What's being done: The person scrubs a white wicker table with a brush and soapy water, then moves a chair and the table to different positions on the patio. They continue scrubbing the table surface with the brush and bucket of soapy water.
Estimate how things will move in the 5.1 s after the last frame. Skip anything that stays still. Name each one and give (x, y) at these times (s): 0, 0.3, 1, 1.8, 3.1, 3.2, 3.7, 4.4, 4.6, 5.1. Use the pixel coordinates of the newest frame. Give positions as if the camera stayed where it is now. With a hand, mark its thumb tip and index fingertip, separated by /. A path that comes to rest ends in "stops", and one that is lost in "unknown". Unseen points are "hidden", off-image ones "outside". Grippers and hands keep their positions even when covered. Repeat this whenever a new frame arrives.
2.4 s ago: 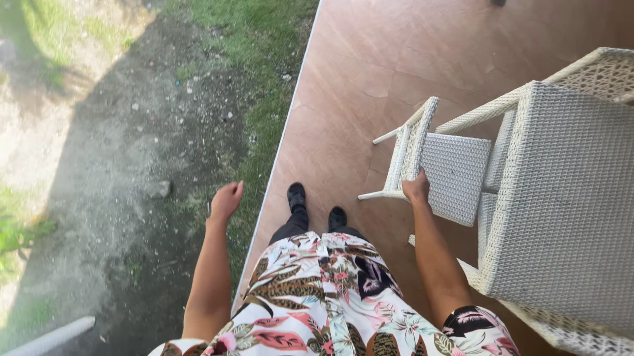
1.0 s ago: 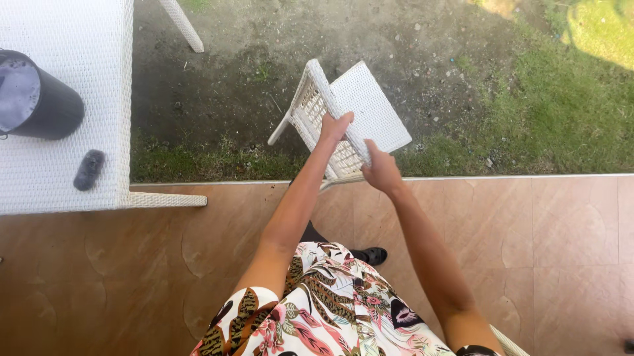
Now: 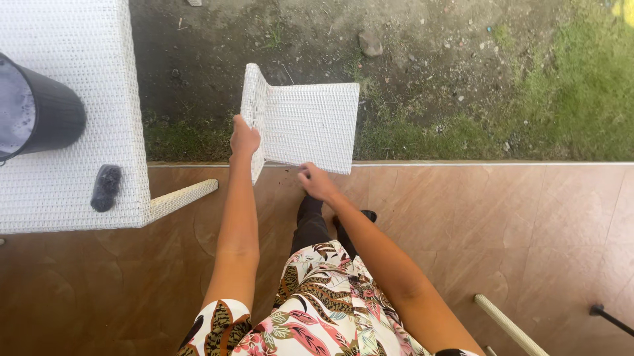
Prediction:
white wicker chair: (295, 124) (276, 124) stops
black bucket of soapy water: (35, 109) (35, 109) (35, 109) (35, 109) (60, 102) (96, 106) (297, 132) (316, 133) stops
dark scrub brush: (106, 188) (106, 188) (106, 188) (110, 170) (102, 209) (97, 203) (202, 157) (254, 164) (259, 155) (269, 125)
left hand: (253, 129)/(241, 117) (215, 144)/(197, 128) (214, 187)/(214, 187) (111, 173)/(83, 161) (86, 201)/(88, 197) (83, 195)/(88, 190) (202, 154)/(201, 147) (255, 150)/(252, 149) (263, 144)/(259, 144) (280, 128)/(268, 117)
right hand: (300, 175)/(302, 165) (350, 187)/(349, 184) (387, 200)/(380, 200) (132, 126)/(133, 124) outside outside (273, 132)/(280, 142) (315, 142)/(317, 144) (317, 144)/(318, 145) (327, 145)/(324, 144)

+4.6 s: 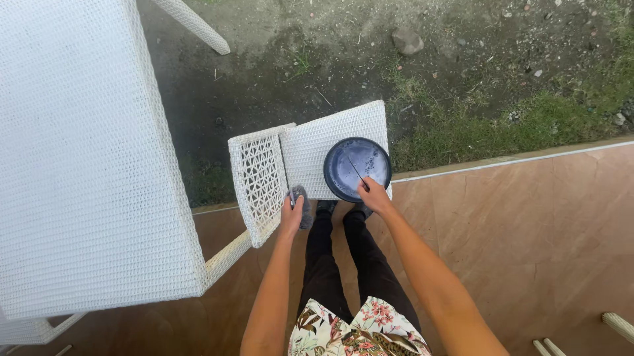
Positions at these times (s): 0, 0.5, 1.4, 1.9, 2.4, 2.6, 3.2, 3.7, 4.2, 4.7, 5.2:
dark scrub brush: (300, 206) (306, 166) hidden hidden hidden hidden hidden hidden hidden hidden hidden
left hand: (301, 198)/(297, 196) (317, 173)/(303, 164) (314, 209)/(309, 207) (332, 239)/(324, 239) (455, 327)/(441, 317) (479, 340)/(459, 330) outside outside outside outside outside
right hand: (359, 186)/(361, 186) (371, 183)/(368, 183) (395, 252)/(396, 248) outside outside outside outside outside outside outside outside

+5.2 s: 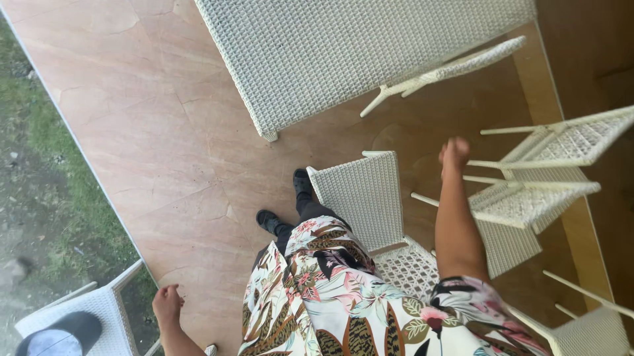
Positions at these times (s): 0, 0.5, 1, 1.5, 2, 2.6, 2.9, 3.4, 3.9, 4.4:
white wicker chair: (461, 67) (464, 61) (446, 119) (441, 132) (413, 130) (413, 130) (413, 130) hidden hidden hidden
left hand: (173, 281)/(179, 280) (195, 236)/(196, 235) (191, 213)/(193, 214) (196, 215)/(198, 215) (185, 304)/(191, 300) (35, 218)/(42, 223) outside outside outside outside
right hand: (451, 133)/(452, 136) (441, 62)/(440, 67) (490, 142)/(498, 151) (466, 153)/(499, 158) (281, 87)/(289, 67) (195, 47)/(223, 17) outside outside outside outside

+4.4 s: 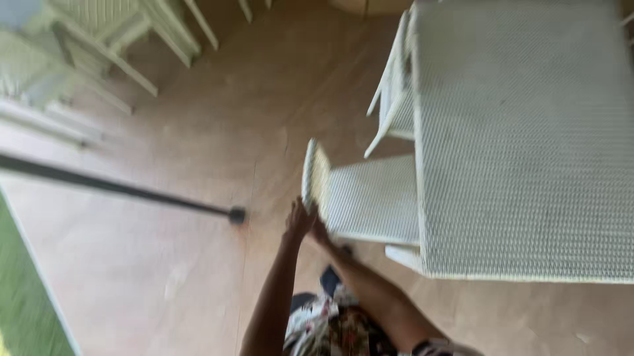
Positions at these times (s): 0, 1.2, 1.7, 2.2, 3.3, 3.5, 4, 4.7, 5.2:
white wicker table: (525, 143) (525, 143) (525, 143) (525, 143) (525, 143) (525, 143) (525, 143) (525, 143) (485, 335)
white wicker chair: (359, 198) (291, 167) (294, 170) (293, 175) (281, 171) stops
white wicker chair: (396, 89) (402, 73) (394, 85) (313, 90) (288, 101) (288, 101) (288, 101) hidden hidden
left hand: (315, 201)/(297, 192) (231, 152)/(217, 153) (233, 160)/(222, 161) (234, 163)/(222, 160) (251, 175)/(232, 170) (263, 212)/(245, 209) (283, 300)/(273, 299) outside outside
right hand: (294, 213)/(297, 191) (392, 71)/(414, 55) (374, 77)/(391, 51) (261, 91)/(277, 74) (480, 236)/(483, 248) (502, 237)/(518, 264) (500, 252)/(484, 246) outside outside

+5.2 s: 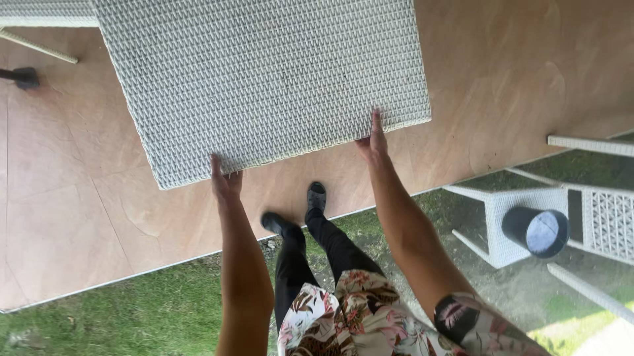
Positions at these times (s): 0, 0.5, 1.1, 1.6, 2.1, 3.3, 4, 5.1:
white wicker table: (267, 74) (293, 128) (321, 224) (337, 295) (345, 340) outside outside outside
left hand: (212, 155)/(219, 147) (238, 222)/(239, 212) (273, 319)/(276, 311) outside outside outside outside outside
right hand: (378, 112)/(368, 109) (389, 178)/(379, 172) (411, 290)/(400, 279) (420, 355)/(409, 344) outside outside outside outside

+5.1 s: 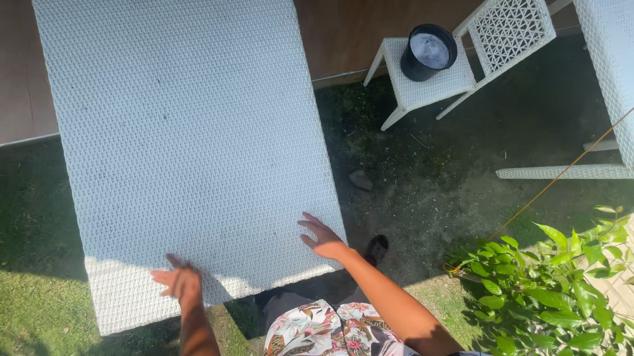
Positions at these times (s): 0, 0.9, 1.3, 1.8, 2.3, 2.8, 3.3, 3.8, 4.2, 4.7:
black bucket of soapy water: (429, 52) (429, 52) (429, 52) (429, 52) (429, 52) (427, 39) outside (243, 10) (216, 62) (215, 73)
left hand: (197, 253)/(167, 244) (299, 244)/(296, 273) (306, 250)/(319, 252) (331, 241)/(335, 256) (339, 164)/(319, 180) (339, 142)/(318, 154) (323, 138)/(303, 158) (312, 133)/(284, 151) (300, 140)/(277, 142) (220, 61)/(200, 73)
right hand: (304, 238)/(301, 222) (465, 178)/(458, 176) (438, 121)/(433, 119) (435, 81)/(432, 82) (432, 27)/(442, 23) (428, 6)/(434, 14) outside outside (189, 20)/(199, 25) outside

